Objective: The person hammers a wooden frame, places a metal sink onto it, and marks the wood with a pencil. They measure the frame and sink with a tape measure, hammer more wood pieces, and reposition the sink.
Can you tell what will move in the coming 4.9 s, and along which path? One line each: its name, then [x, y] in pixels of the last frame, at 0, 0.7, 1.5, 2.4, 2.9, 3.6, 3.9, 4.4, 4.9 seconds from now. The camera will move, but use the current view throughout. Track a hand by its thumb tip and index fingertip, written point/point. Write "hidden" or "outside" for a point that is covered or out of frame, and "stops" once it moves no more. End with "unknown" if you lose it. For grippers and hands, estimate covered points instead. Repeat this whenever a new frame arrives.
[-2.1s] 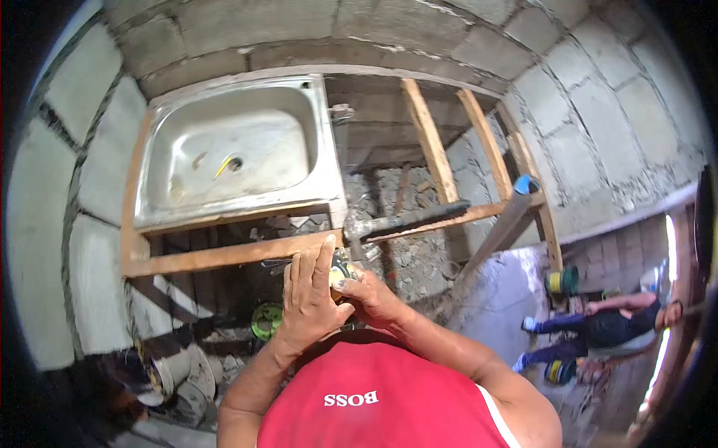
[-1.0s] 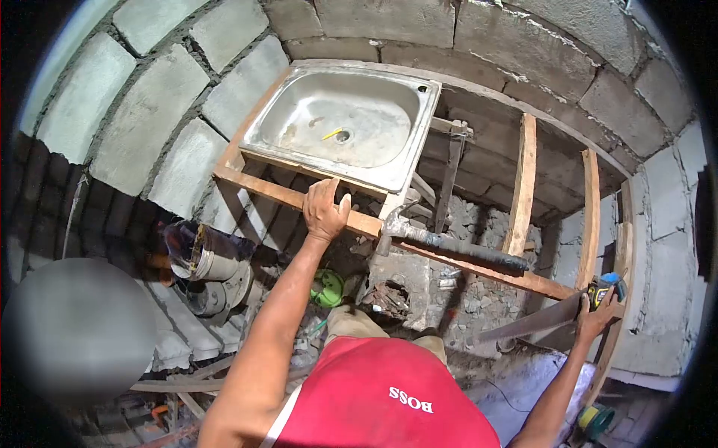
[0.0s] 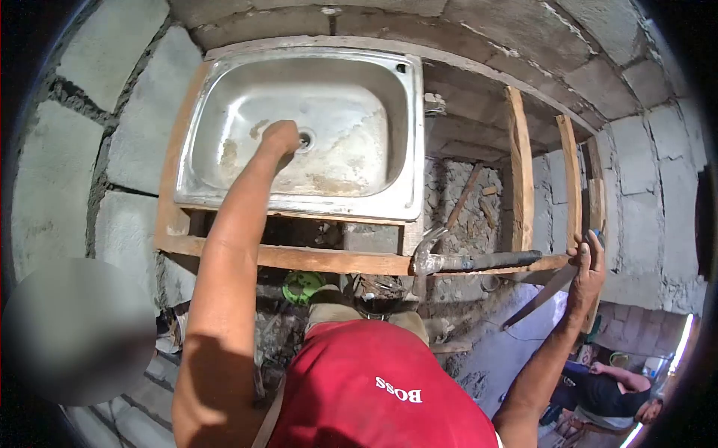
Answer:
yellow pencil: [269, 170] [246, 205] [481, 239] [437, 246] [445, 245] [422, 189] [233, 165] [221, 181] [222, 183]
left hand: [295, 143]/[290, 138] [200, 239]/[193, 232] [182, 221]/[166, 213] [177, 223]/[170, 215] [177, 223]/[170, 215] [173, 233]/[152, 225] stops
right hand: [585, 245]/[589, 232] [198, 233]/[205, 229] [449, 237]/[453, 230] [418, 232]/[421, 227] [425, 230]/[427, 225] [362, 200]/[363, 199] [169, 195]/[178, 189] [165, 205]/[172, 198] [165, 205]/[169, 198]

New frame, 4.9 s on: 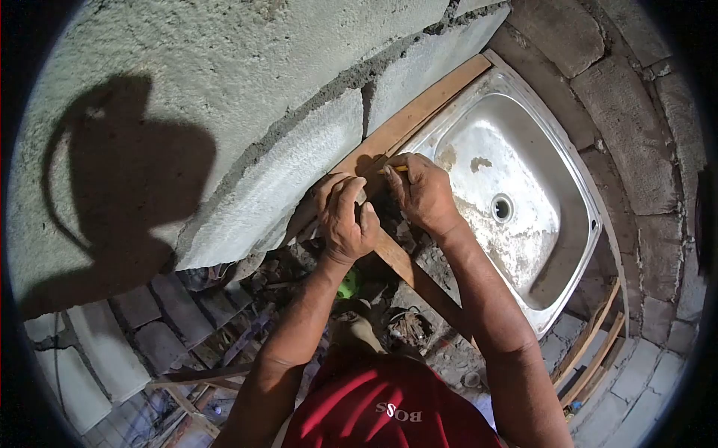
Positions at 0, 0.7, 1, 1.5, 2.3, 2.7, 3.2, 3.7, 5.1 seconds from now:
stainless steel sink: [505, 199] [505, 199] [505, 199] [505, 199] [505, 200] [508, 200] [566, 215] [631, 321] [608, 368]
yellow pencil: [397, 168] [392, 160] [394, 163] [498, 226] [576, 287] [586, 286] [624, 320] hidden hidden
left hand: [368, 203]/[361, 177] [368, 203]/[361, 177] [368, 203]/[362, 178] [356, 179]/[353, 168] [440, 138]/[429, 119] [445, 134]/[434, 106] [472, 89]/[464, 81] [634, 283]/[625, 273] [618, 336]/[613, 329]
right hand: [390, 172]/[397, 166] [385, 163]/[395, 161] [384, 166]/[394, 164] [600, 254]/[598, 249] [564, 284]/[578, 285] [574, 277]/[580, 276] [620, 305]/[621, 305] [637, 399]/[634, 400] [623, 403]/[625, 397]

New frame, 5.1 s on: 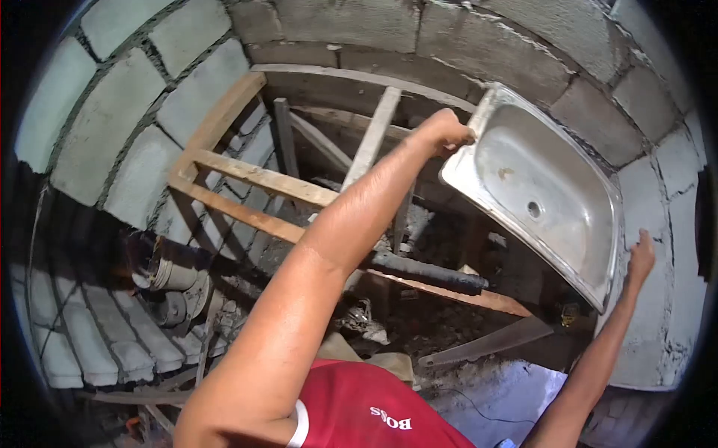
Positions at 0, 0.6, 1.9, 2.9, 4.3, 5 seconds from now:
stainless steel sink: [538, 196] [529, 176] stops
yellow pencil: hidden [319, 215] [246, 172] hidden [234, 162] hidden
claw hammer with black grip: [417, 270] [417, 270] [236, 128] [203, 113] [390, 124] [382, 135]
short pale wooden crosspiece: [275, 181] [275, 181] [265, 178] [258, 177] [265, 184] [261, 184]
left hand: [475, 139]/[466, 141] [320, 223]/[325, 198] [257, 185]/[257, 169] [259, 173]/[263, 166] [247, 183]/[253, 178] [248, 178]/[254, 175]
right hand: [640, 236]/[637, 230] [321, 200]/[338, 182] [237, 140]/[242, 131] [208, 123]/[210, 111] [352, 132]/[356, 135] [344, 146]/[351, 145]

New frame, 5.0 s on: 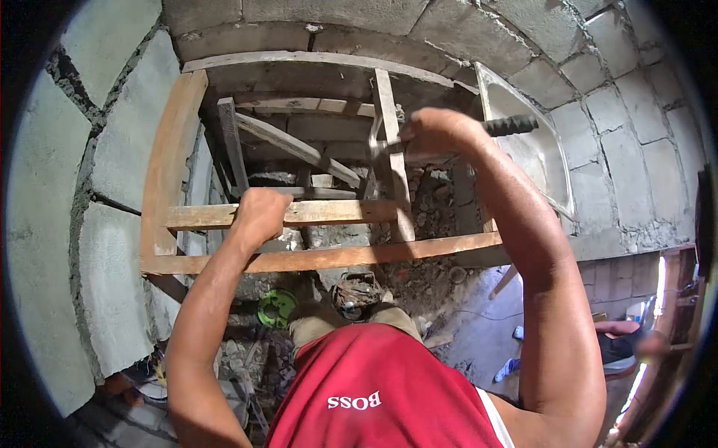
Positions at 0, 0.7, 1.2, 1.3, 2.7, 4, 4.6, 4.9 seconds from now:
claw hammer with black grip: [443, 137] [463, 231] [449, 248] [458, 246] [354, 194] [230, 257] [236, 236] [265, 238]
short pale wooden crosspiece: [283, 214] [288, 214] [289, 214] [289, 214] [256, 223] hidden hidden [274, 210]
left hand: [274, 215]/[281, 208] [278, 222]/[282, 207] [282, 219]/[284, 204] [282, 220]/[284, 207] [251, 292]/[253, 293] unknown
right hand: [415, 154]/[410, 149] [453, 240]/[455, 220] [443, 257]/[442, 249] [451, 257]/[451, 247] [335, 210]/[331, 188] [233, 265]/[210, 238] [240, 250]/[227, 225] [282, 260]/[268, 222]

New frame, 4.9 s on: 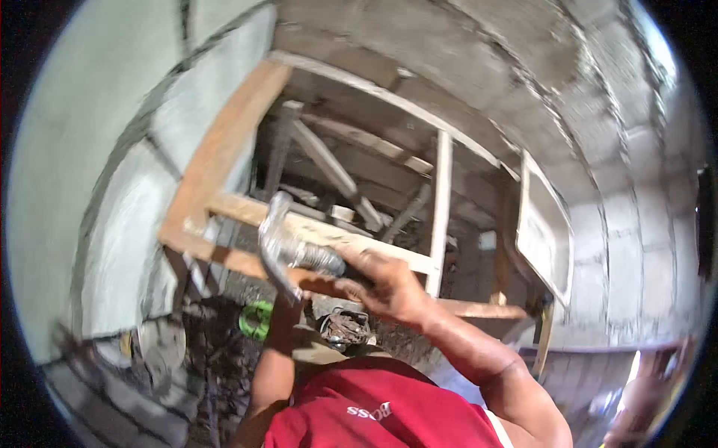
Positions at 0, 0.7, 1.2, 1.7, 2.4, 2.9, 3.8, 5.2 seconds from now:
stainless steel sink: [544, 230] [544, 230] [544, 230] [542, 238] [556, 230] [407, 149] [340, 168] [343, 169]
claw hammer with black grip: [328, 260] [525, 333] [515, 314] stops
right hand: [345, 287]/[344, 247] [519, 337]/[528, 328] [509, 317]/[520, 306] [575, 287]/[579, 288] [601, 295]/[596, 293] [530, 234]/[524, 227] [452, 230]/[451, 225] [442, 230]/[448, 215]

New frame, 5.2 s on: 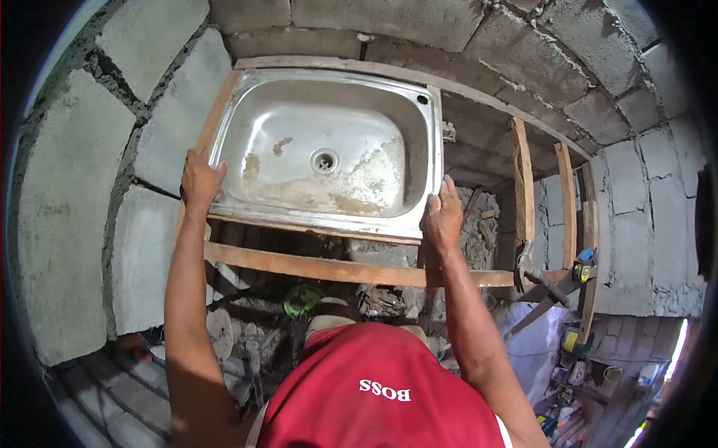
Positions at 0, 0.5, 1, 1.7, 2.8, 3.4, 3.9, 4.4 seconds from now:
stainless steel sink: [323, 151] [318, 159] [325, 155] [329, 154] [324, 148] [302, 155] [295, 152] [307, 145]
left hand: [222, 164]/[208, 153] [222, 167]/[205, 153] [224, 167]/[208, 151] [222, 168]/[205, 155] [221, 171]/[198, 167] [202, 201]/[191, 195] [202, 215]/[186, 201] [207, 199]/[189, 192]
right hand: [433, 196]/[441, 178] [424, 169]/[443, 158] [433, 186]/[442, 177] [419, 198]/[447, 179] [457, 238]/[472, 214] [416, 214]/[440, 195] [437, 209]/[442, 195] [434, 211]/[445, 196]

